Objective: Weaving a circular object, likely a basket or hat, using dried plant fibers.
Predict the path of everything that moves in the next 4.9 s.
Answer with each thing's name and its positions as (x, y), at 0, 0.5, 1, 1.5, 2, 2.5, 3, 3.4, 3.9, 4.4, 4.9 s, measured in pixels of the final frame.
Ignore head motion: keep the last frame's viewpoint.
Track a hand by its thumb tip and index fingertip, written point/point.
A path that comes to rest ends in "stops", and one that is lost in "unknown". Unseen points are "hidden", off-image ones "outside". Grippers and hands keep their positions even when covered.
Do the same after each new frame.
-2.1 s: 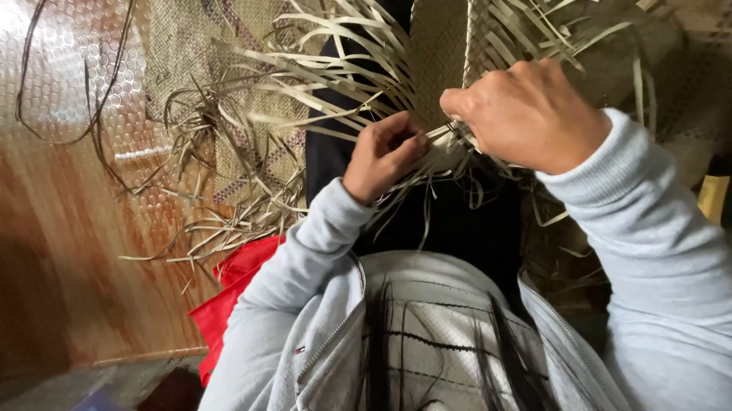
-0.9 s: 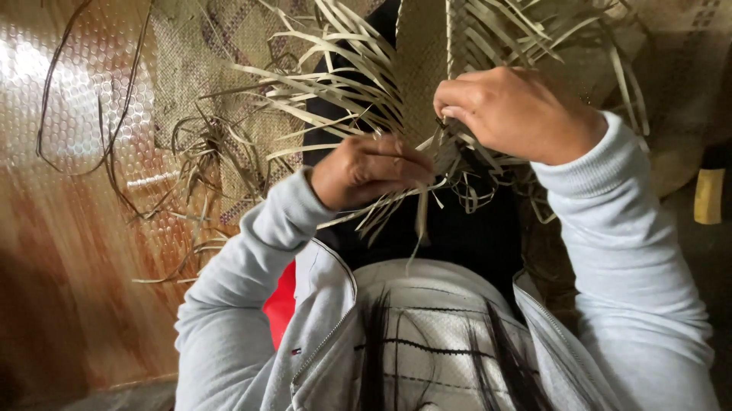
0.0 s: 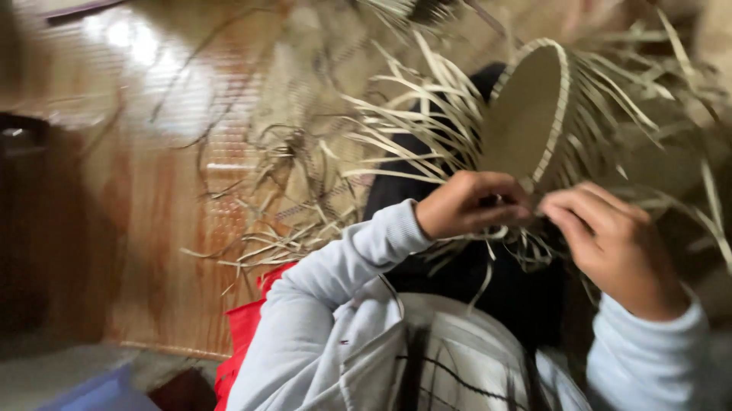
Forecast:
woven straw basket with loose strands: (560, 137) (540, 134) (549, 140) (556, 138) (567, 141) (560, 144) (560, 145) (563, 140) (559, 142) (559, 140) (566, 145)
small black-handled awl: hidden hidden hidden hidden (537, 208) (534, 208) (532, 208) (539, 204) (535, 199) (530, 194) (525, 188)
left hand: (519, 216)/(524, 213) (499, 196)/(506, 198) (505, 221)/(514, 218) (486, 204)/(492, 198) (495, 179)/(500, 176) (505, 182)/(508, 180) (505, 177)/(511, 177) (508, 182)/(509, 175) (512, 184)/(513, 185) (493, 191)/(495, 185) (496, 182)/(498, 180)
right hand: (556, 214)/(549, 207) (571, 218)/(567, 217) (533, 232)/(529, 224) (547, 231)/(547, 225) (525, 212)/(544, 207) (521, 212)/(538, 211) (519, 214)/(538, 210) (516, 214)/(544, 204) (522, 198)/(525, 184) (521, 187)/(518, 175) (516, 188)/(519, 177)

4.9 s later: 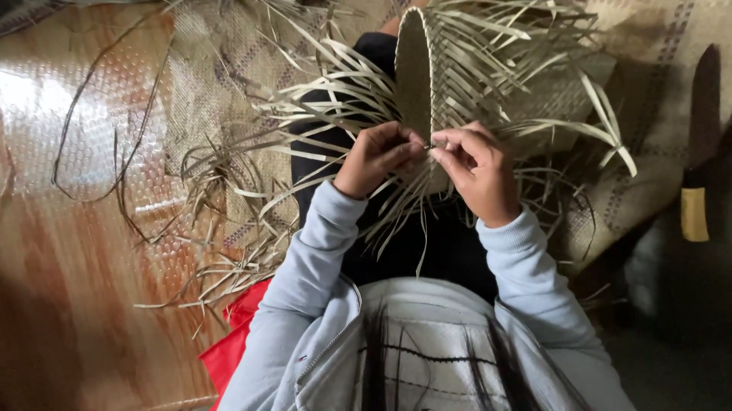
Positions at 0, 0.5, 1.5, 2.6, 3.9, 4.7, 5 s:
woven straw basket with loose strands: (469, 91) (471, 88) (473, 89) (481, 91) (491, 109) (500, 111) (477, 103)
small black-handled awl: (440, 147) (442, 147) hidden hidden (481, 179) (493, 193) (490, 187)
left hand: (418, 147)/(420, 144) (418, 142)/(422, 137) (423, 142)/(426, 147) (438, 146)/(430, 151) (446, 158)/(437, 157) (454, 145)/(453, 149) (425, 127)/(434, 129)
right hand: (432, 149)/(431, 137) (433, 147)/(432, 136) (431, 145)/(436, 149) (440, 154)/(435, 161) (475, 189)/(458, 166) (488, 204)/(475, 177) (546, 220)/(526, 194)

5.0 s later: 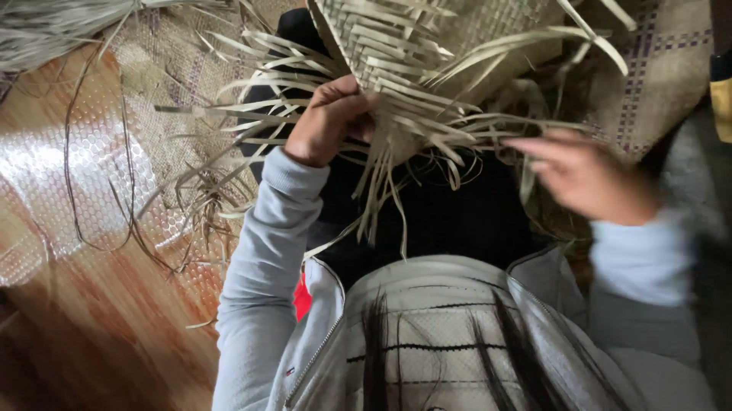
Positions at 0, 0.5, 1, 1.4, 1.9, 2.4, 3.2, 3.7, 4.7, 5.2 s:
woven straw basket with loose strands: (417, 57) (449, 47) (428, 51) (442, 34) (427, 50) (424, 31) (413, 42) stops
small black-handled awl: (459, 145) (447, 135) (451, 128) (470, 116) hidden hidden hidden hidden hidden (384, 101)
short dried fiber offcut: hidden hidden hidden hidden (604, 215) (639, 167) (721, 53) stops
left hand: (370, 101)/(380, 101) (431, 140)/(416, 115) (392, 84)/(392, 90) (407, 90)/(392, 90) (378, 121)/(378, 95) (372, 100)/(362, 66) (375, 103)/(365, 73) (367, 90)/(364, 83) (353, 93)/(361, 93) (358, 92)/(363, 97)
right hand: (541, 162)/(510, 139) (430, 140)/(429, 129) (422, 120)/(438, 129) (433, 115)/(450, 128) (577, 208)/(609, 171) (521, 164)/(499, 169) (408, 118)/(369, 91) (392, 119)/(357, 103) (391, 115)/(367, 100) (383, 114)/(366, 101)

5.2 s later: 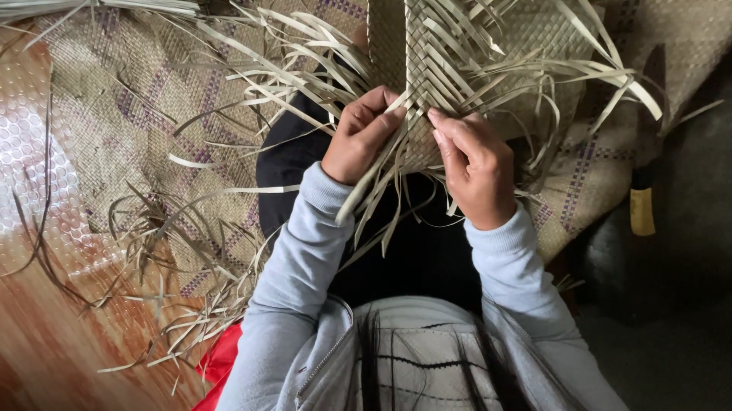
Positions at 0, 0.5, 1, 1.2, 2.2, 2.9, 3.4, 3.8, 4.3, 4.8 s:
woven straw basket with loose strands: (467, 80) (469, 67) (434, 57) (433, 64) (444, 53) (451, 47) (451, 46) (450, 46) (452, 50) (451, 53)
small black-handled awl: (440, 118) (431, 125) (408, 126) (413, 130) (425, 124) (426, 112) (427, 115) (422, 113) (410, 106) (412, 107)
left hand: (408, 110)/(409, 116) (411, 125)/(404, 119) (358, 111)/(361, 98) (367, 122)/(375, 109) (367, 125)/(371, 124) (383, 99)/(384, 96) (381, 100)/(383, 91) (386, 99)/(385, 93) (393, 105)/(390, 97) (388, 100)/(391, 97)
right hand: (436, 128)/(425, 115) (427, 128)/(423, 118) (405, 132)/(403, 128) (404, 135)/(402, 131) (416, 125)/(413, 119) (418, 114)/(416, 104) (415, 117)/(414, 108) (416, 116)/(414, 107) (416, 119)/(394, 96) (415, 117)/(395, 89)

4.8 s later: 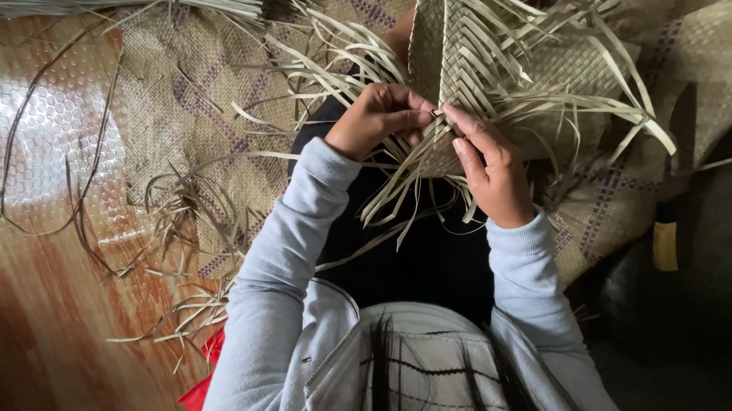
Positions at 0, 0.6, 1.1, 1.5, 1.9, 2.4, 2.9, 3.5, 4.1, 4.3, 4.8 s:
woven straw basket with loose strands: (498, 82) (496, 87) (505, 78) (510, 81) (504, 82) (499, 108) (498, 114) (490, 114) (498, 120) (497, 138) (496, 130)
left hand: (430, 119)/(433, 117) (424, 131)/(422, 124) (433, 112)/(431, 113) (441, 118)/(437, 117) (450, 123)/(432, 128) (440, 118)/(432, 118) (436, 105)/(429, 108) (433, 108)/(427, 112) (432, 105)/(434, 120) (426, 97)/(441, 101) (427, 87)/(421, 96)
right hand: (456, 138)/(440, 109) (448, 157)/(434, 140) (461, 152)/(457, 133) (470, 150)/(461, 130) (465, 151)/(459, 131) (470, 160)/(456, 129) (481, 169)/(466, 139) (501, 202)/(489, 173) (503, 206)/(491, 181) (512, 204)/(501, 180) (533, 221)/(527, 194)

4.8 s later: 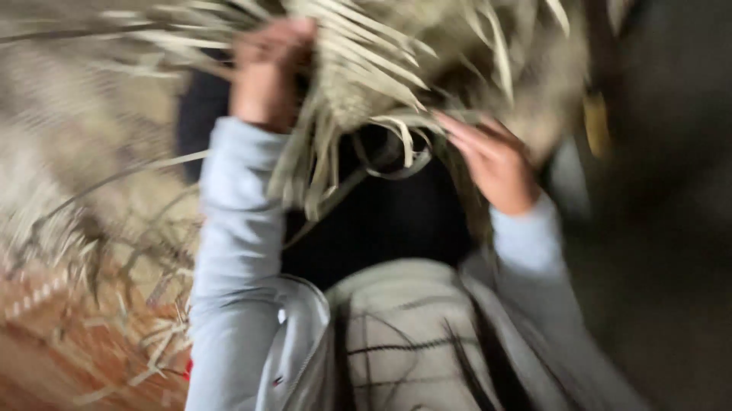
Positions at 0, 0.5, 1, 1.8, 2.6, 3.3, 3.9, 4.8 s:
woven straw basket with loose strands: (395, 51) (377, 20) (362, 28) (350, 30) (360, 30) (367, 28) stops
small black-handled awl: hidden (447, 127) (385, 93) (378, 91) (336, 89) (334, 83) (331, 82) (329, 79)
left hand: (297, 26)/(296, 40) (322, 81)/(319, 72) (291, 50)/(300, 55) (290, 57)/(307, 63) (320, 96)/(307, 61) (310, 77)/(307, 61) (303, 77)/(306, 64) (313, 86)/(313, 64)
right hand: (464, 141)/(448, 115) (419, 129)/(424, 110) (361, 95)/(370, 91) (362, 94)/(365, 79) (373, 100)/(338, 81) (368, 95)/(331, 76) (369, 100)/(328, 78) (357, 92)/(323, 72)

